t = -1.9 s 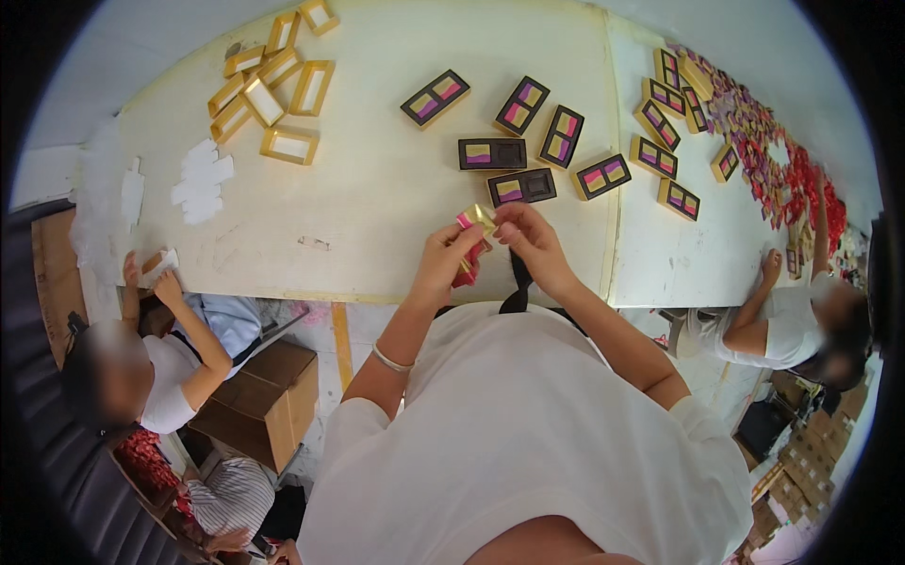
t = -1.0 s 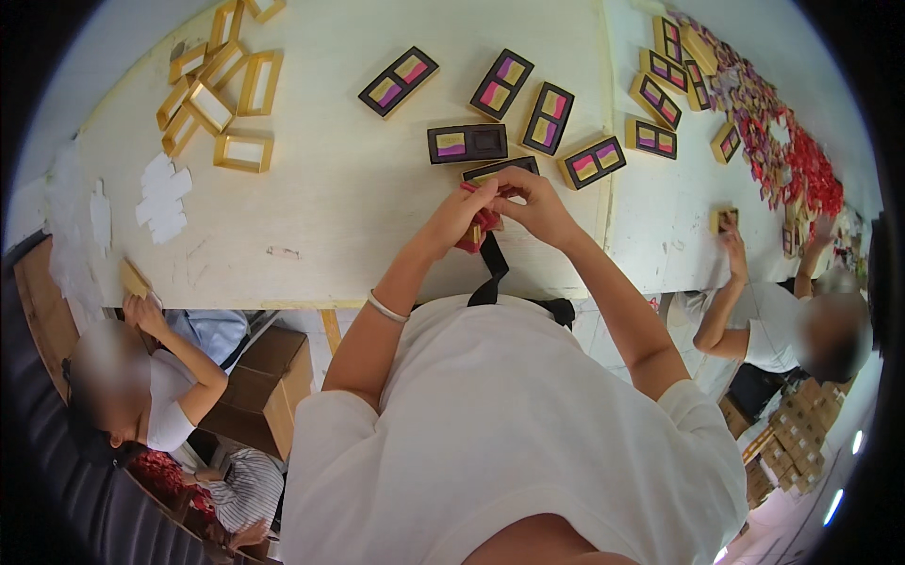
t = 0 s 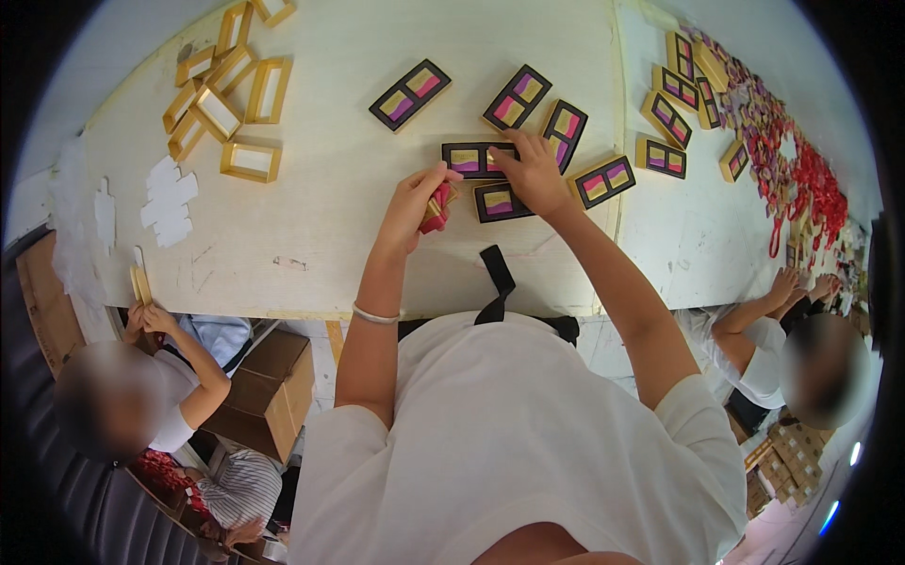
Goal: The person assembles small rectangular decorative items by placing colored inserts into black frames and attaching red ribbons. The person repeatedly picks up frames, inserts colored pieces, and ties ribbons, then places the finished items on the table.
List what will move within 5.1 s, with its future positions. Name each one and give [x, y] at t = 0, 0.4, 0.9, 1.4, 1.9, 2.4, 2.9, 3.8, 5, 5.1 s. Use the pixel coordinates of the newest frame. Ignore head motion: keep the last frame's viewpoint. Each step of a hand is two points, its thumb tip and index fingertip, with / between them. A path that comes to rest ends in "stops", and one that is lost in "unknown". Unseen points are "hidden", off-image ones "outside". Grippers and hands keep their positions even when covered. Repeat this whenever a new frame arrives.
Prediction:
black-framed gold box with colored inserts: [410, 95] [410, 95] [410, 95] [410, 95] [409, 95] [439, 100] [621, 132] [693, 138] stops
black-framed gold box with colored inserts: [518, 97] [518, 97] [518, 97] [518, 97] [518, 97] [522, 99] [661, 133] [714, 162] stops
black-framed gold box with colored inserts: [563, 134] [563, 134] [563, 134] [563, 134] [563, 134] [561, 137] [680, 164] hidden [727, 180] [727, 180]
black-framed gold box with colored inserts: [604, 181] [604, 181] [604, 181] [604, 181] [604, 181] [604, 181] [680, 217] [724, 232] stops
black-framed gold box with colored inserts: [479, 160] [478, 158] [478, 158] [478, 158] [478, 158] [474, 160] [637, 178] [704, 198] stops
black-framed gold box with colored inserts: [506, 201] [506, 201] [506, 201] [508, 199] [498, 197] [502, 203] [650, 215] [707, 227] stops
bunch of pink and gold inserts: [436, 208] [449, 204] [487, 244] [459, 233] hidden hidden hidden hidden hidden hidden
pink and gold insert: [499, 158] [593, 171] [714, 204] stops
plain gold box: [710, 66] [710, 66] [710, 66] [710, 66] [710, 66] [710, 66] [710, 66] [689, 59] [709, 47] [709, 47]
left hand: [441, 163]/[458, 180] [448, 156]/[469, 158] [508, 224]/[505, 233] [485, 198]/[475, 197] [412, 134]/[370, 94] [437, 143]/[414, 103] [606, 163]/[601, 121] [511, 290]/[506, 284] [491, 242]/[525, 249] [474, 242]/[507, 254]
right hand: [505, 163]/[493, 150] [490, 174]/[489, 157] [519, 218]/[513, 205] [532, 211]/[530, 199] [525, 203]/[520, 202] [472, 156]/[488, 114] [633, 173]/[641, 144] [687, 68]/[694, 47] [518, 271]/[514, 254] [495, 271]/[492, 258]

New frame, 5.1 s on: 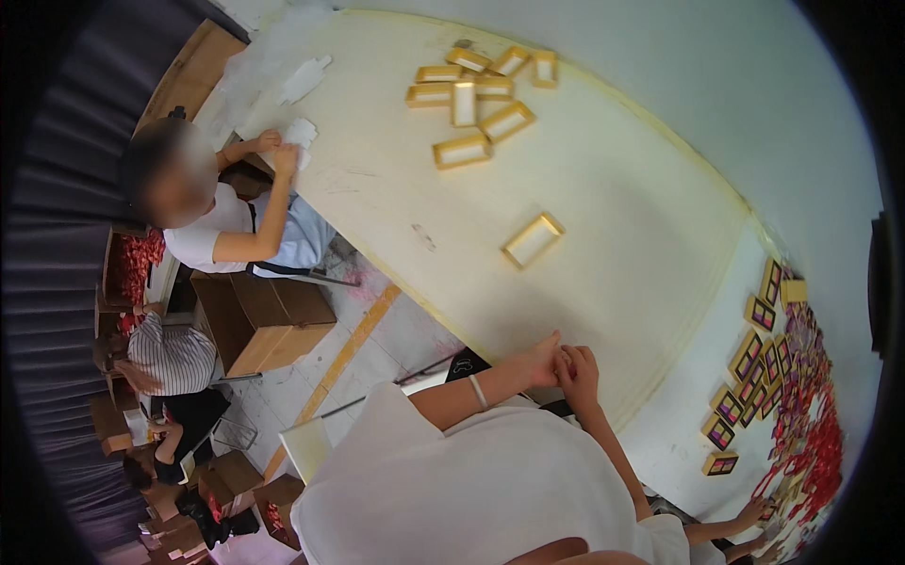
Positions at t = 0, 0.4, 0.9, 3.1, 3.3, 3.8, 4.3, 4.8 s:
left hand: [555, 331]/[573, 354] [522, 289]/[531, 303] [389, 394]/[388, 395] [486, 319]/[486, 319] [505, 344]/[505, 342] [513, 415]/[513, 406] [585, 344]/[586, 318] [607, 329]/[599, 308]
right hand: [557, 359]/[562, 348] [590, 293]/[589, 293] [613, 303]/[624, 294] [446, 501]/[445, 500] [464, 506]/[463, 504] [534, 555]/[529, 548] [647, 494]/[640, 491] [664, 503]/[653, 491]

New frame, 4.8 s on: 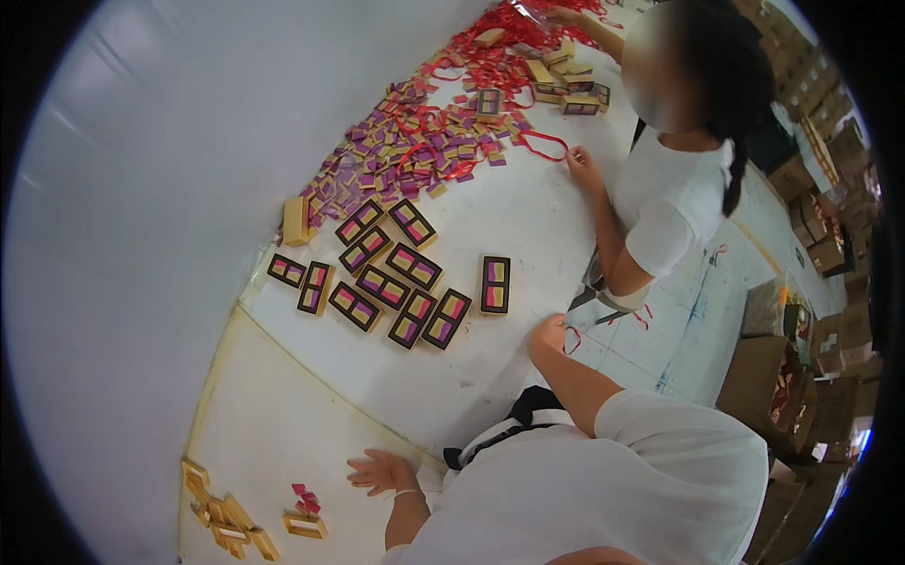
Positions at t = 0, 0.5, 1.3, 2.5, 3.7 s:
left hand: [366, 452]/[348, 463] [370, 457]/[351, 467] [376, 457]/[355, 468] [379, 452]/[358, 464] [376, 528]/[271, 480]
right hand: [563, 312]/[553, 325] [570, 316]/[564, 329] [555, 337]/[555, 351] [369, 192]/[371, 188] [394, 471]/[375, 470]

